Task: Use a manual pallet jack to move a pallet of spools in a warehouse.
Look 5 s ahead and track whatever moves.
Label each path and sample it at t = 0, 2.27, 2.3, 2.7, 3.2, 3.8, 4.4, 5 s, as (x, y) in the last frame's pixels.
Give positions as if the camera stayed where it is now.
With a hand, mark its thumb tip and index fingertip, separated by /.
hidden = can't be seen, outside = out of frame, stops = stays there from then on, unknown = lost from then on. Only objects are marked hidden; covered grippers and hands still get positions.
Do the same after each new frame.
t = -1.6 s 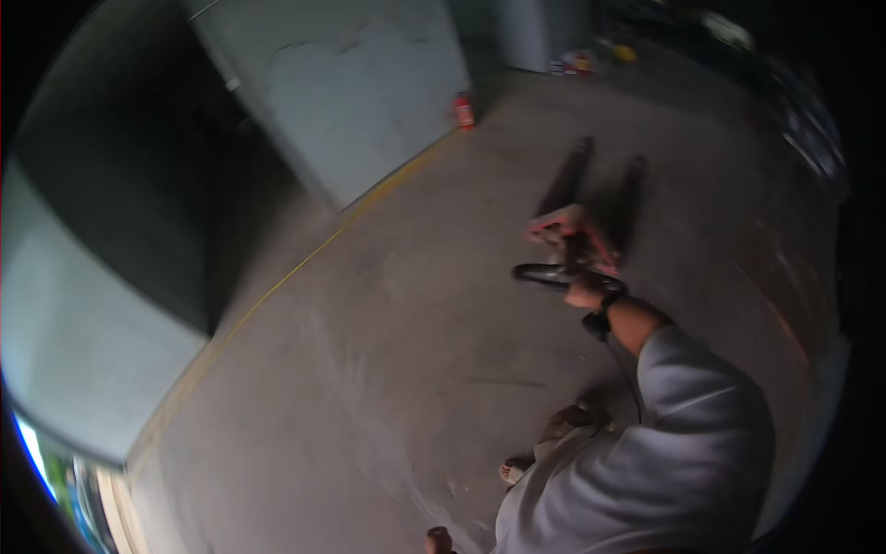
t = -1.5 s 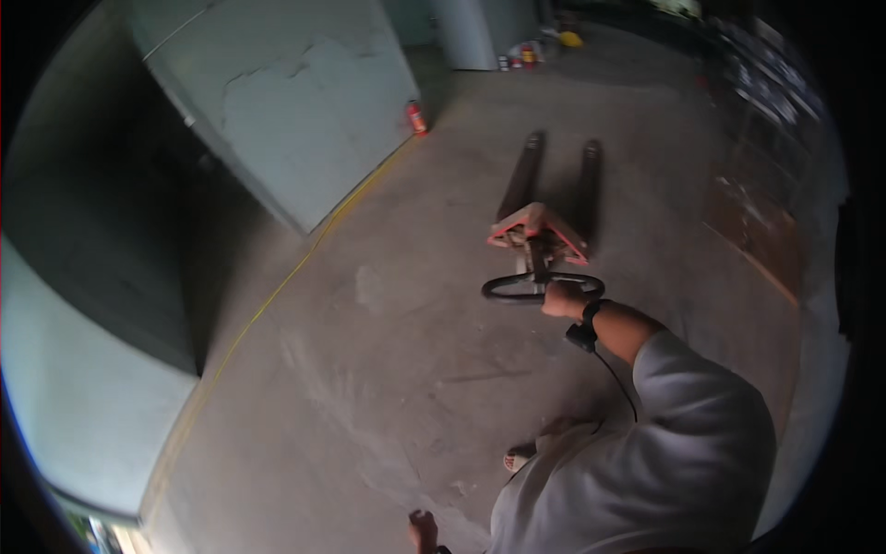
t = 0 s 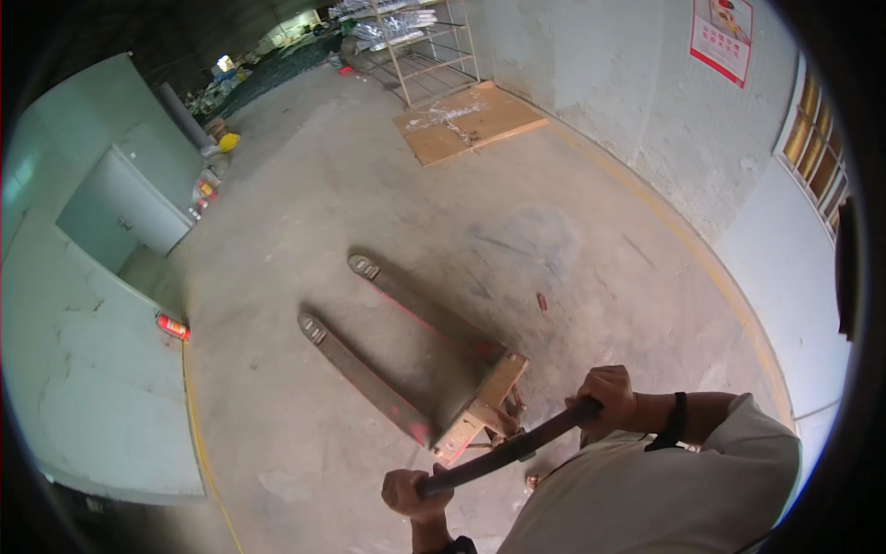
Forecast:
red manual pallet jack: (473, 409) (290, 138) (286, 138) (259, 150) (229, 159) (195, 180) (162, 188) (144, 208)
left hand: (435, 463)/(421, 480) (252, 166)/(248, 169) (249, 166)/(245, 169) (228, 173)/(223, 181) (197, 189)/(195, 194) (167, 210)/(166, 214) (145, 213)/(144, 216) (130, 231)/(129, 233)
right hand: (572, 404)/(587, 400) (302, 116)/(301, 109) (297, 118)/(297, 111) (267, 130)/(266, 124) (224, 146)/(225, 141) (193, 167)/(194, 163) (166, 173)/(166, 170) (146, 195)/(146, 191)

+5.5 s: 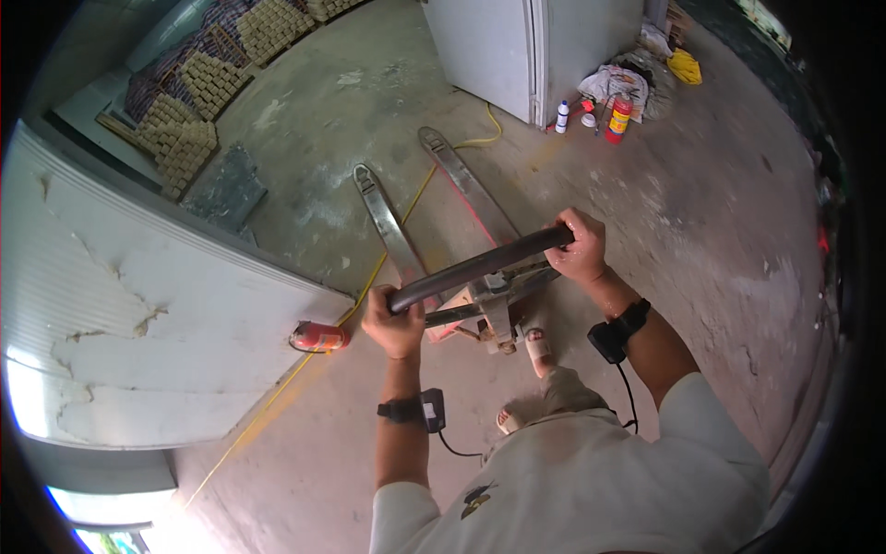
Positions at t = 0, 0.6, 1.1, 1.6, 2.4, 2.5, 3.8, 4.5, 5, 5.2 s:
red manual pallet jack: (471, 294) (425, 182) (396, 119) (366, 71) (337, 41) (333, 33) (294, 34) (274, 40) (255, 48) (248, 48)
left hand: (407, 289)/(395, 295) (340, 198)/(337, 207) (352, 119)/(349, 125) (311, 77)/(309, 85) (310, 39)/(306, 44) (305, 37)/(302, 42) (267, 50)/(264, 52) (258, 49)/(256, 50) (243, 51)/(240, 53) (233, 57)/(231, 59)
right hand: (549, 227)/(561, 227) (464, 143)/(478, 146) (456, 77)/(465, 80) (396, 46)/(400, 43) (373, 10)/(377, 8) (365, 5)/(371, 5) (300, 18)/(305, 18) (281, 25)/(286, 24) (267, 30)/(270, 29) (257, 33)/(261, 32)

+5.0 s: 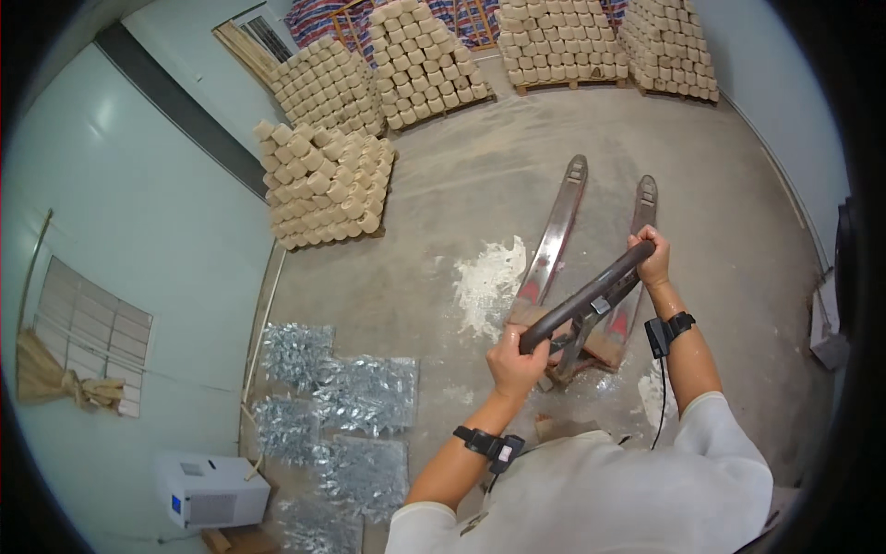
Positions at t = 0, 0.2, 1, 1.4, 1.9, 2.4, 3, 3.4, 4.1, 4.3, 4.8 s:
red manual pallet jack: (574, 332) (555, 291) (486, 183) (488, 152) (491, 126) (521, 100) (557, 75) (591, 65) (658, 67) (674, 69) (718, 84)
left hand: (539, 335)/(527, 333) (497, 287)/(486, 286) (439, 184)/(432, 184) (435, 156)/(429, 154) (471, 112)/(466, 109) (503, 83)/(499, 81) (551, 57)/(548, 54) (605, 53)/(604, 51) (671, 57)/(668, 53) (693, 64)/(690, 60) (724, 78)/(722, 74)
right hand: (630, 238)/(639, 248) (598, 209)/(610, 218) (537, 139)/(546, 146) (532, 134)/(538, 141) (554, 118)/(556, 129) (576, 101)/(576, 110) (597, 78)/(596, 85) (630, 76)/(626, 83) (691, 79)/(689, 84) (714, 88)/(713, 93) (766, 114)/(767, 119)

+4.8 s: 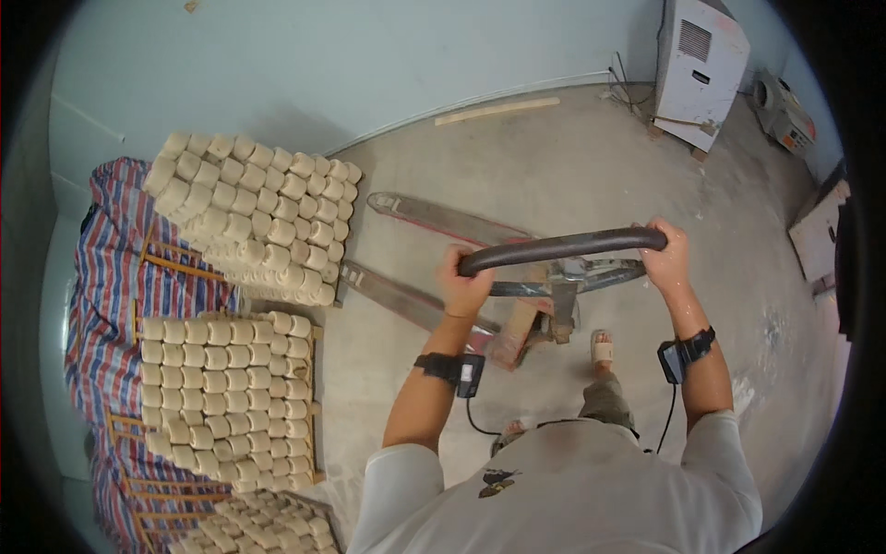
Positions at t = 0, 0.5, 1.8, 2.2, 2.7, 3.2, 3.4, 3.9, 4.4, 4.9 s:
red manual pallet jack: (523, 313) (518, 204) (373, 141) (337, 155) (307, 152) (305, 154) (309, 157) (331, 178) (338, 170) (338, 163)
left hand: (490, 262)/(476, 261) (428, 191)/(421, 195) (338, 180)/(337, 185) (298, 177)/(294, 183) (277, 189)/(277, 194) (331, 184)/(330, 189) (355, 181)/(352, 188) (449, 201)/(438, 202) (453, 196)/(444, 219) (444, 190)/(432, 203)
right hand: (637, 230)/(651, 241) (559, 140)/(567, 138) (359, 103)/(369, 99) (323, 113)/(327, 108) (305, 128)/(305, 124) (345, 116)/(350, 109) (370, 112)/(365, 108) (437, 157)/(452, 143) (437, 160)/(441, 152) (444, 151)/(440, 151)

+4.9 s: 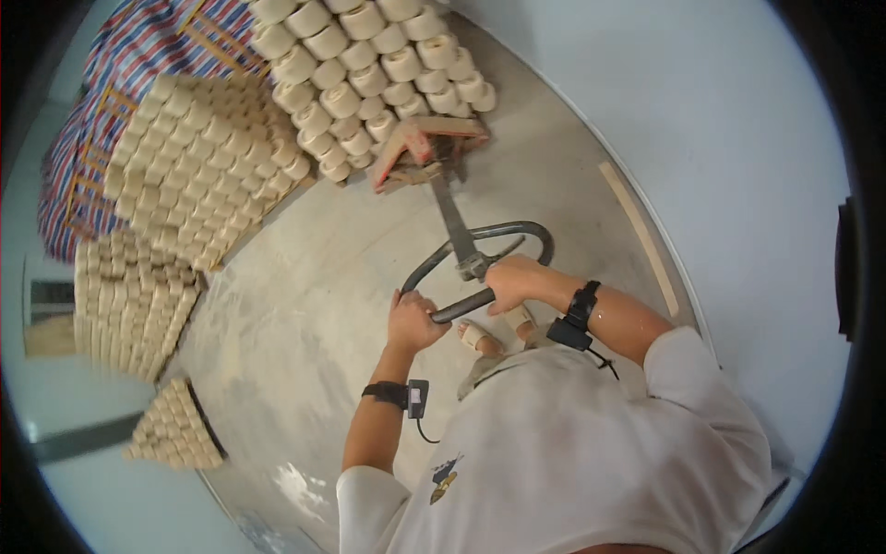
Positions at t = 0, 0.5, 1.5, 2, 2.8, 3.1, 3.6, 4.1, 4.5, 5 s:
red manual pallet jack: (428, 152) (424, 154) (398, 172) (393, 167) (402, 161) (392, 165) (396, 161) (397, 170) (396, 182) (390, 189)
pallet stacked with cream spools: (371, 76) (371, 76) (325, 111) (315, 101) (306, 80) (308, 69) (300, 54) (303, 85) (336, 118) (325, 106)
left hand: (449, 327)/(432, 313) (445, 413)/(427, 414) (491, 456)/(490, 454) (475, 440)/(477, 439) (486, 447)/(488, 447) (473, 441)/(479, 434) (486, 447)/(486, 445) (480, 432)/(485, 431) (482, 427)/(490, 426) (506, 434)/(512, 431)
right hand: (493, 315)/(504, 295) (491, 319)/(503, 300) (511, 315)/(519, 294) (506, 287)/(516, 268) (513, 323)/(525, 302) (491, 264)/(501, 241) (491, 291)/(507, 269) (514, 291)/(517, 277) (492, 217)/(491, 208) (494, 222)/(501, 209)

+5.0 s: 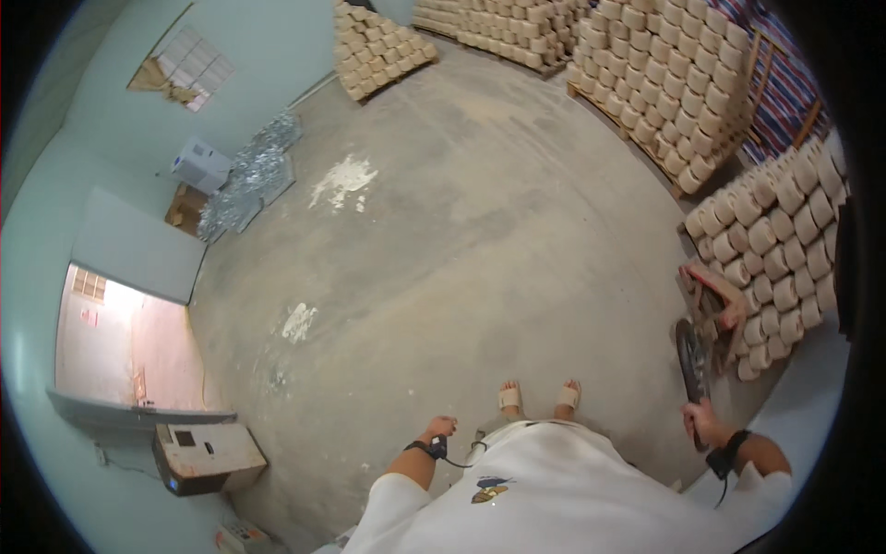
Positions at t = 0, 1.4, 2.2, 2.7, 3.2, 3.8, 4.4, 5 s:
red manual pallet jack: (712, 313) (709, 298) (740, 320) (718, 318) stops
pallet stacked with cream spools: (775, 256) (772, 239) (798, 264) (778, 250) (764, 268) (755, 269) stops
left hand: (455, 419)/(453, 422) (419, 428)/(420, 430) (420, 385)/(418, 384) (429, 407)/(429, 410) (448, 407)/(446, 408) (433, 433)/(433, 437) (435, 416)/(434, 419) (445, 421)/(443, 425)
right hand: (682, 408)/(690, 413) (641, 415)/(648, 419) (593, 415)/(602, 425) (651, 409)/(656, 408) (666, 396)/(674, 398) (648, 405)/(654, 406) (642, 404)/(646, 404) (633, 397)/(640, 396)

